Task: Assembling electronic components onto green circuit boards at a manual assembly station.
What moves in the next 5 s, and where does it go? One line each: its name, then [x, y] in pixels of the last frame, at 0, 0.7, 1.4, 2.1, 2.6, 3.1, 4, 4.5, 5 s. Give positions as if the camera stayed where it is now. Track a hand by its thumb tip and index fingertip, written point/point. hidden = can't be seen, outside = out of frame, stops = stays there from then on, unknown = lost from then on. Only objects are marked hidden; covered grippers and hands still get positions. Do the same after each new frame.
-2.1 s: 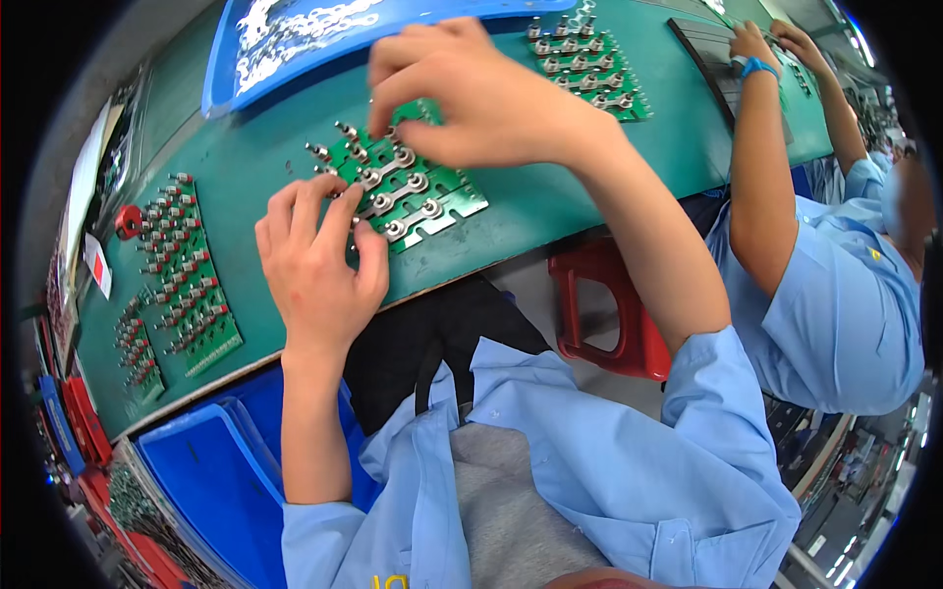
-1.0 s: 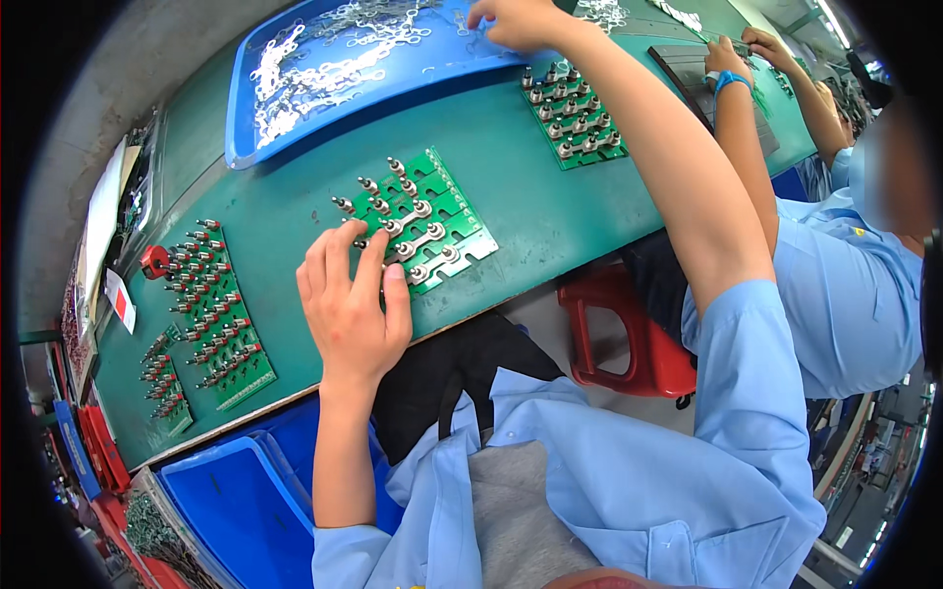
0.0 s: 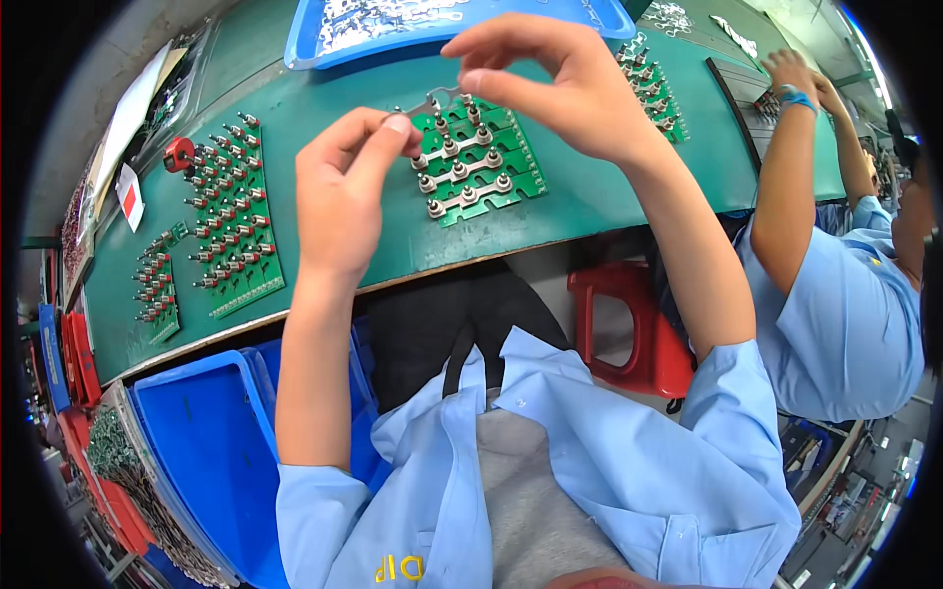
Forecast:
silver three-hole metal strip: [433, 102] [441, 125] [421, 134] [423, 130] [447, 121] [448, 126] [440, 127] stops
left hand: [399, 122]/[413, 133] [407, 143]/[405, 135] [398, 152]/[396, 138] [395, 161]/[410, 136] [421, 180]/[423, 137] [422, 183]/[426, 142] [411, 170]/[411, 135] [397, 148]/[408, 115] [395, 87]/[400, 65]
right hand: [465, 88]/[452, 84] [457, 99]/[455, 92] [471, 109]/[456, 115] [451, 122]/[432, 125] [478, 100]/[463, 106] [481, 122]/[472, 124] outside outside [441, 76]/[421, 65]

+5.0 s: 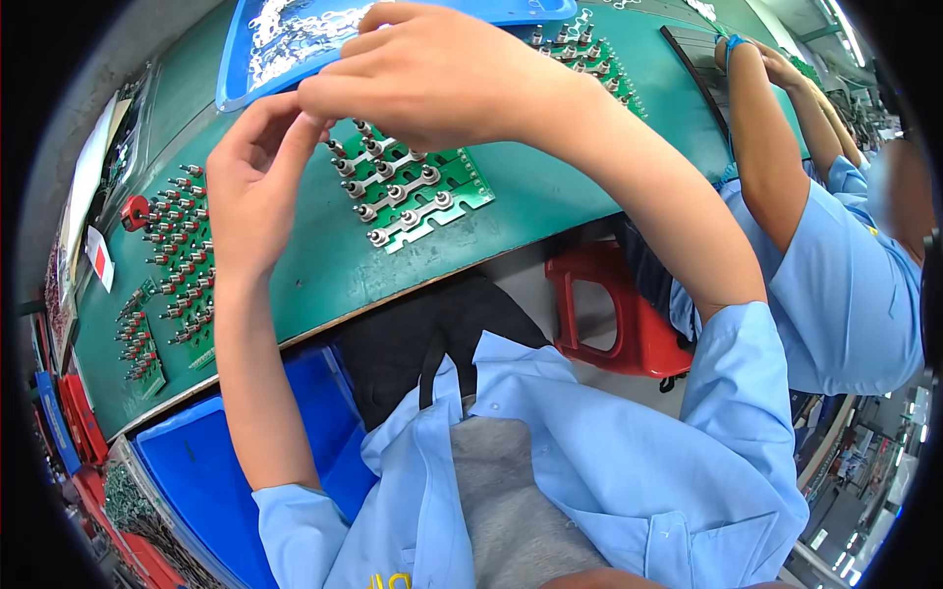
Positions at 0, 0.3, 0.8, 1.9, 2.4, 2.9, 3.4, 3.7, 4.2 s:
left hand: [318, 126]/[322, 100] [311, 138]/[315, 124] [324, 158]/[325, 140] [333, 169]/[342, 140] [304, 189]/[332, 149] [304, 193]/[335, 154] [314, 195]/[345, 157] [307, 193]/[338, 152] [327, 163]/[335, 138]
right hand: [361, 106]/[338, 99] [364, 119]/[332, 116] [383, 113]/[373, 110] [385, 132]/[372, 137] [347, 145]/[345, 141] [378, 124]/[363, 125] [393, 128]/[384, 124] [390, 126]/[376, 123] [394, 107]/[375, 106]

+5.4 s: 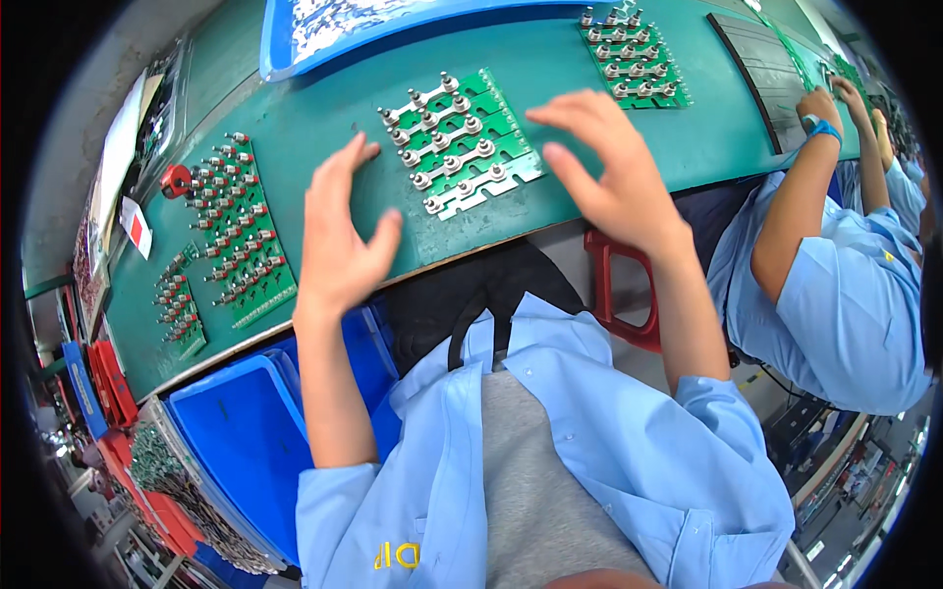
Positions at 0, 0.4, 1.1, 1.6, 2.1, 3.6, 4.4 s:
green circuit board with toggle switches: [460, 144] [462, 139] [548, 79] [626, 65] stops
green circuit board with toggle switches: [250, 274] [250, 274] [250, 274] [250, 274] [257, 258] [401, 363] [442, 377]
green circuit board with toggle switches: [224, 186] [224, 186] [224, 186] [224, 186] [224, 186] [484, 317] [504, 342]
left hand: [387, 203]/[366, 136] [425, 227]/[379, 135] [514, 153]/[500, 63] [574, 117]/[532, 31] [282, 260]/[232, 257] [328, 358]/[370, 325] [384, 353]/[430, 346]
right hand: [554, 153]/[530, 124] [632, 180]/[630, 145] [668, 145]/[696, 110] [686, 142]/[701, 118] [665, 142]/[683, 110] [493, 290]/[479, 280] [513, 315]/[502, 310]

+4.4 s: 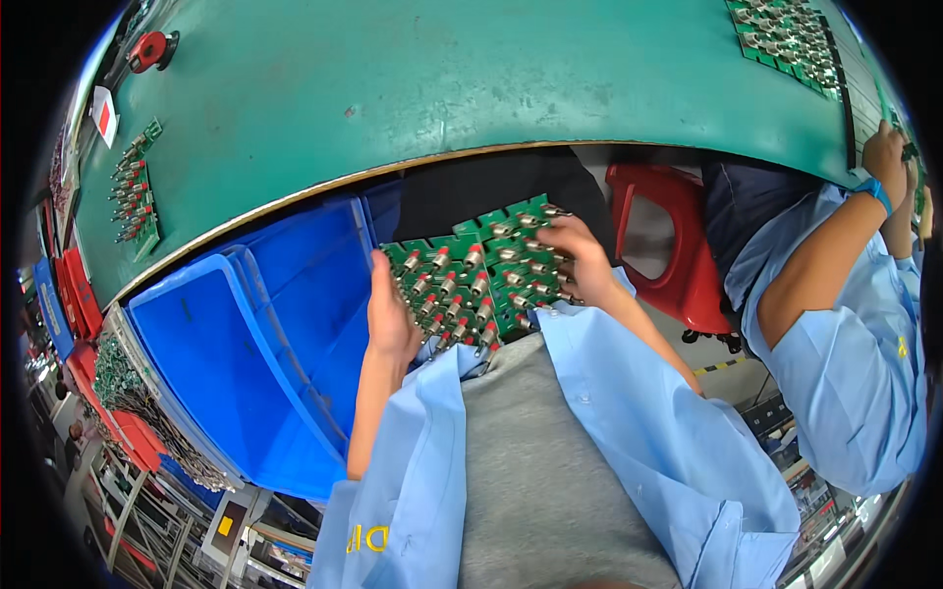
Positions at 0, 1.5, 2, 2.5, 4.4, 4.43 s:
green circuit board with toggle switches: [439, 292] [357, 20] stops
green circuit board with toggle switches: [523, 262] [651, 26] stops
silver three-hole metal strip: hidden hidden outside hidden [356, 54] [348, 48]
left hand: [374, 254]/[430, 251] outside outside unknown
right hand: [540, 232]/[525, 223] [701, 59]/[728, 27] [694, 65]/[717, 41] [700, 67]/[729, 43] [386, 72]/[373, 47] [373, 82]/[359, 56]

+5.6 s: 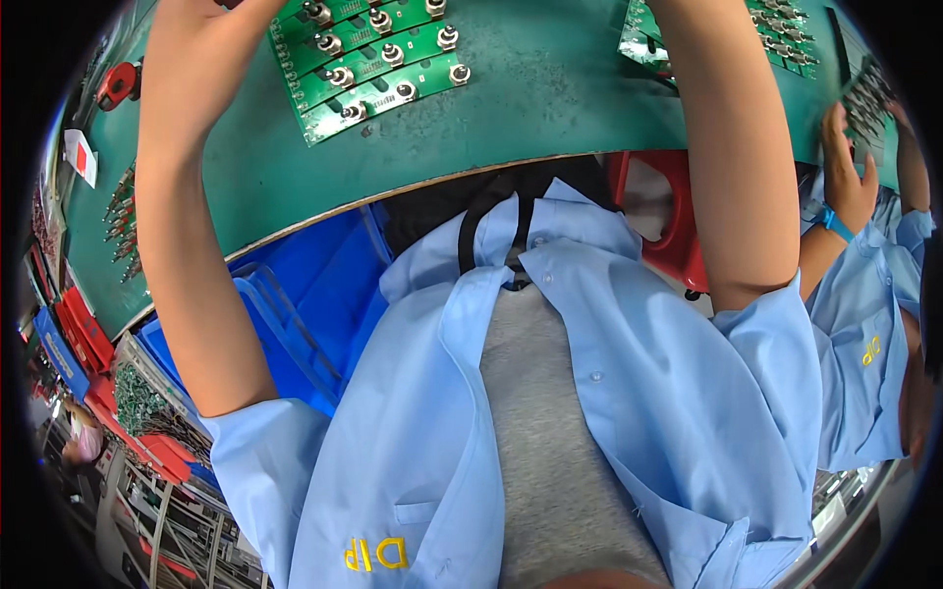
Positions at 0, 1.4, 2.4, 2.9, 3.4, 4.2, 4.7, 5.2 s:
silver three-hole metal strip: hidden [399, 265] [374, 159] [410, 111] [402, 127] [392, 149] [404, 129] [407, 115]
left hand: outside [210, 8]/outside [366, 170]/[341, 130] [351, 194]/[305, 151] [471, 268]/[485, 203] [361, 178]/[357, 144] [374, 147]/[369, 126] [351, 136]/[343, 120]
right hand: outside [459, 265]/[443, 248] [451, 101]/[429, 91] [444, 123]/[449, 119] [479, 296]/[450, 292] [449, 115]/[451, 112] [465, 139]/[470, 134] [475, 135]/[479, 121]

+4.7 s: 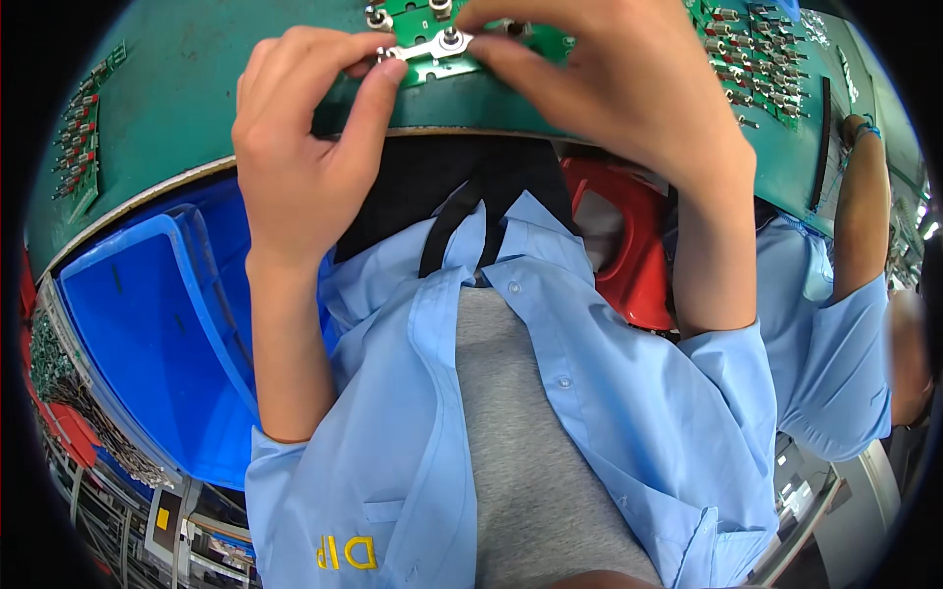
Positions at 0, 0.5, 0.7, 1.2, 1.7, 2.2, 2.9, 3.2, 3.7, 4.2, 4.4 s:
silver three-hole metal strip: [442, 43] [444, 35] [452, 29] [482, 32] [446, 33] [452, 32] [460, 31] [445, 32] stops
left hand: [378, 71]/[386, 45] [355, 57]/[352, 38] [373, 58]/[379, 31] [432, 58]/[423, 38] [420, 40]/[392, 29] [413, 29]/[380, 25] [395, 65]/[376, 52] [383, 60]/[357, 46] [354, 91]/[343, 70] [349, 101]/[334, 55] [254, 27]/outside
right hand: [488, 83]/[496, 79] [497, 85]/[502, 74] [490, 78]/[500, 69] [503, 43]/[496, 26] [557, 90]/[552, 69] [545, 85]/[543, 68] [571, 32]/outside unknown

